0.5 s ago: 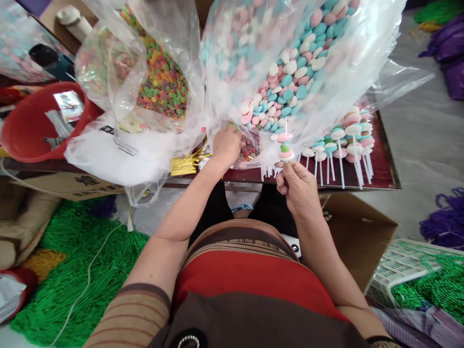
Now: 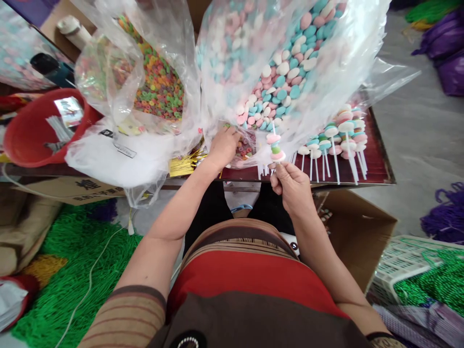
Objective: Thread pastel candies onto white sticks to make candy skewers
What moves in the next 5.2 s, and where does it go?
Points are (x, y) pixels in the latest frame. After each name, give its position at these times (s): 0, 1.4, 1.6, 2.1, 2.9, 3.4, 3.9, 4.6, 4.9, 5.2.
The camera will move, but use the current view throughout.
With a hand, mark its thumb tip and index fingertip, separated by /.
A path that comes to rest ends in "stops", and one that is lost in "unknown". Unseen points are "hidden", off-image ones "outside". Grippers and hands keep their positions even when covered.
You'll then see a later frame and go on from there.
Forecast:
candy skewer with pink and white candies: (276, 152) (272, 156) (265, 159) (257, 164) (280, 154) (295, 151) (293, 124) (278, 129) (277, 130) (279, 141)
orange gummy ring: hidden hidden (241, 136) (245, 141) (283, 135) (299, 132) (298, 101) (281, 108) (278, 108) (277, 120)
pink and white pastel candy: hidden hidden hidden hidden hidden hidden (265, 130) (263, 144) (264, 146) (252, 143)
left hand: (237, 140)/(239, 144) (236, 151)/(240, 149) (243, 136)/(242, 134) (250, 139)/(247, 139) (239, 129)/(243, 127) (262, 125)/(262, 124) (267, 129)/(264, 127) (259, 140)/(263, 143) (272, 147)/(267, 149) (258, 138)/(255, 149)
right hand: (276, 161)/(269, 168) (272, 164)/(266, 172) (267, 167)/(260, 175) (259, 172)/(253, 180) (274, 164)/(269, 167) (288, 160)/(282, 164) (281, 132)/(279, 146) (266, 139)/(269, 150) (264, 142)/(269, 150) (277, 154)/(267, 161)

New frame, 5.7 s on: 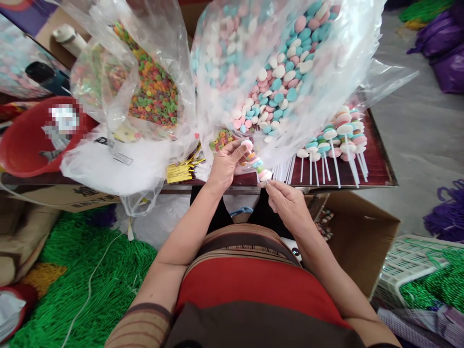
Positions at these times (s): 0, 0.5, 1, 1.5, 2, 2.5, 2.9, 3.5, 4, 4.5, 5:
candy skewer with pink and white candies: (261, 170) (258, 169) (254, 163) (266, 165) (338, 149) (320, 139) (296, 148) stops
pink and white pastel candy: (246, 146) (249, 149) (245, 146) (258, 147) (343, 127) (329, 124) hidden hidden hidden hidden hidden
left hand: (250, 141)/(248, 141) (252, 147)/(252, 146) (245, 140)/(247, 138) (254, 134)/(261, 144) (259, 138)/(261, 144) (259, 150)/(261, 149) (262, 150)/(271, 143) (261, 171)/(262, 173) (259, 171)/(260, 175) (258, 171)/(260, 174) (261, 168)/(264, 172)
right hand: (264, 183)/(256, 188) (261, 183)/(253, 189) (257, 178)/(252, 187) (272, 173)/(266, 184) (338, 166)/(323, 168) (302, 143)/(295, 149) (289, 158)/(302, 143) (270, 164)/(276, 154) (276, 160)/(281, 151) (270, 160)/(276, 153) (279, 173)/(276, 157)

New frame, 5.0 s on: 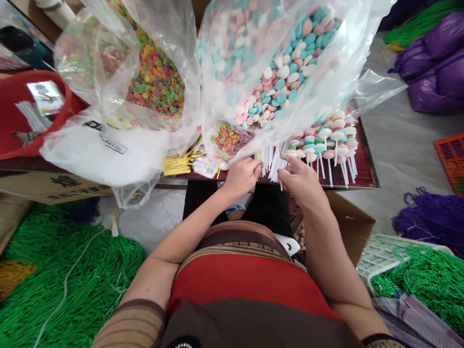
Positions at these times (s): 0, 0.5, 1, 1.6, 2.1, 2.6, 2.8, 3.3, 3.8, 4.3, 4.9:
white stick: (281, 178) (271, 194) (282, 183) (287, 180) (289, 148) (283, 137) (272, 146) (268, 146) (273, 150) (272, 158) (271, 162)
blue pastel candy: hidden hidden hidden hidden (261, 133) (256, 133) (253, 138) (252, 140) (258, 141) (254, 148) (250, 145)
white pastel candy: hidden hidden hidden hidden (268, 136) (267, 130) (259, 134) (255, 134) (259, 138) (254, 145) (250, 142)
blue pastel candy: hidden hidden hidden hidden hidden (247, 127) (245, 131) (244, 132) (237, 132) stops
left hand: (260, 165)/(262, 170) (279, 157)/(267, 167) unknown
right hand: (278, 171)/(275, 156) (266, 181)/(260, 178) (275, 162)/(268, 164) (283, 163)/(275, 163) (275, 132)/(270, 130) (265, 124)/(267, 130) (256, 130)/(259, 135) (251, 132)/(252, 138) (253, 135)/(261, 144) (263, 143)/(260, 155) (266, 151)/(260, 157)

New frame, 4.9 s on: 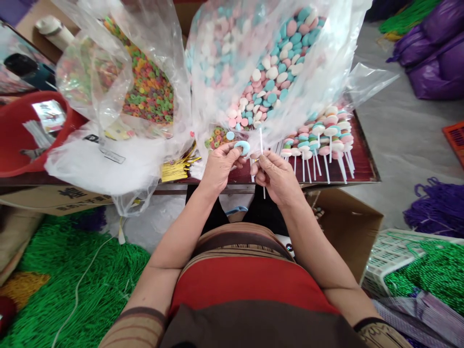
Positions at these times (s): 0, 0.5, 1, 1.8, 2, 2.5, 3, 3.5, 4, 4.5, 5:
white stick: (262, 163) (284, 155) (275, 178) (267, 176) (266, 178) (266, 181) (263, 181) (267, 171) (263, 171) (248, 172) (251, 174)
blue pastel candy: (242, 148) (239, 147) (236, 143) (244, 148) (245, 150) (253, 157) (256, 161) (266, 164) (261, 165) (245, 167) (247, 170)
white pastel candy: (242, 145) hidden hidden (244, 151) (246, 153) (253, 159) (256, 164) (265, 160) (261, 161) (243, 164) (246, 166)
left hand: (246, 144)/(244, 146) (240, 143)/(241, 143) (235, 139)/(238, 144) (249, 146)/(244, 147) (251, 148)/(246, 148) (254, 159)/(256, 156) (255, 167)/(262, 162) (220, 142)/(223, 143) (221, 145)/(222, 141) (235, 143)/(231, 140) (239, 148)/(233, 148)
right hand: (256, 153)/(252, 159) (297, 145)/(289, 152) (273, 174)/(267, 173) (259, 176)/(248, 166) (260, 176)/(249, 168) (259, 176)/(254, 179) (252, 174)/(256, 185) (263, 167)/(259, 175) (258, 168)/(254, 176) (242, 171)/(238, 178) (245, 172)/(241, 183)

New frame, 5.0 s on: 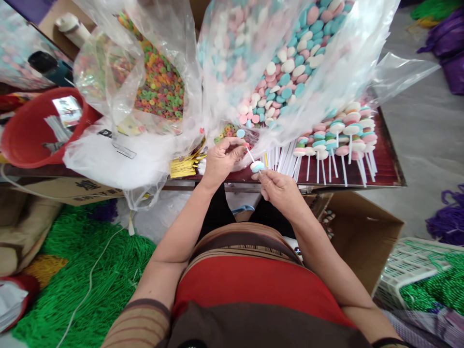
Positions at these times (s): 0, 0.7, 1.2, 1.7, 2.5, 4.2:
green gummy ring: hidden hidden hidden (237, 140) (249, 145) hidden
left hand: (250, 145)/(244, 145) (249, 144)/(241, 140) (249, 142)/(237, 146) (243, 136)/(234, 144) (253, 145)/(244, 133) (239, 138)/(240, 137)

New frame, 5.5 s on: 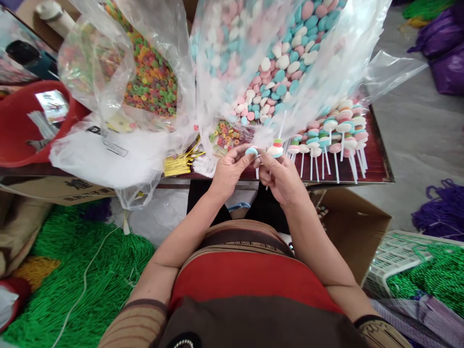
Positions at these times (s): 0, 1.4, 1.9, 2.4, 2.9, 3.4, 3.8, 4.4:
white stick: (274, 155) (266, 184) (257, 174) (274, 164) (283, 161) (277, 162) (275, 161) (271, 163)
blue pastel candy: (275, 154) (263, 180) (255, 170) (275, 161) (283, 159) (277, 162) (275, 160) (271, 162)
white pastel candy: (275, 151) (260, 178) (252, 167) (274, 157) (283, 155) (277, 158) (275, 156) (271, 158)
blue pastel candy: (251, 152) (244, 153) (241, 148) (273, 145) (281, 142) (275, 143) (273, 142) (269, 144)
red gummy ring: (277, 145) (257, 174) (250, 163) (274, 153) (282, 150) (276, 153) (274, 152) (270, 153)
green gummy ring: (278, 141) (255, 170) (248, 160) (273, 150) (282, 147) (276, 150) (274, 149) (270, 151)
left hand: (258, 151)/(253, 147) (251, 156)/(243, 150) (245, 150)/(243, 143) (253, 133)/(258, 126) (233, 137)/(235, 141) (226, 138)/(228, 140) (230, 135)/(234, 139) (224, 137)/(230, 139)
right hand: (258, 150)/(258, 156) (263, 182)/(254, 171) (259, 181)/(253, 181) (273, 166)/(267, 175) (283, 164)/(275, 173) (276, 167)/(269, 175) (275, 167)/(268, 175) (271, 168)/(264, 176)

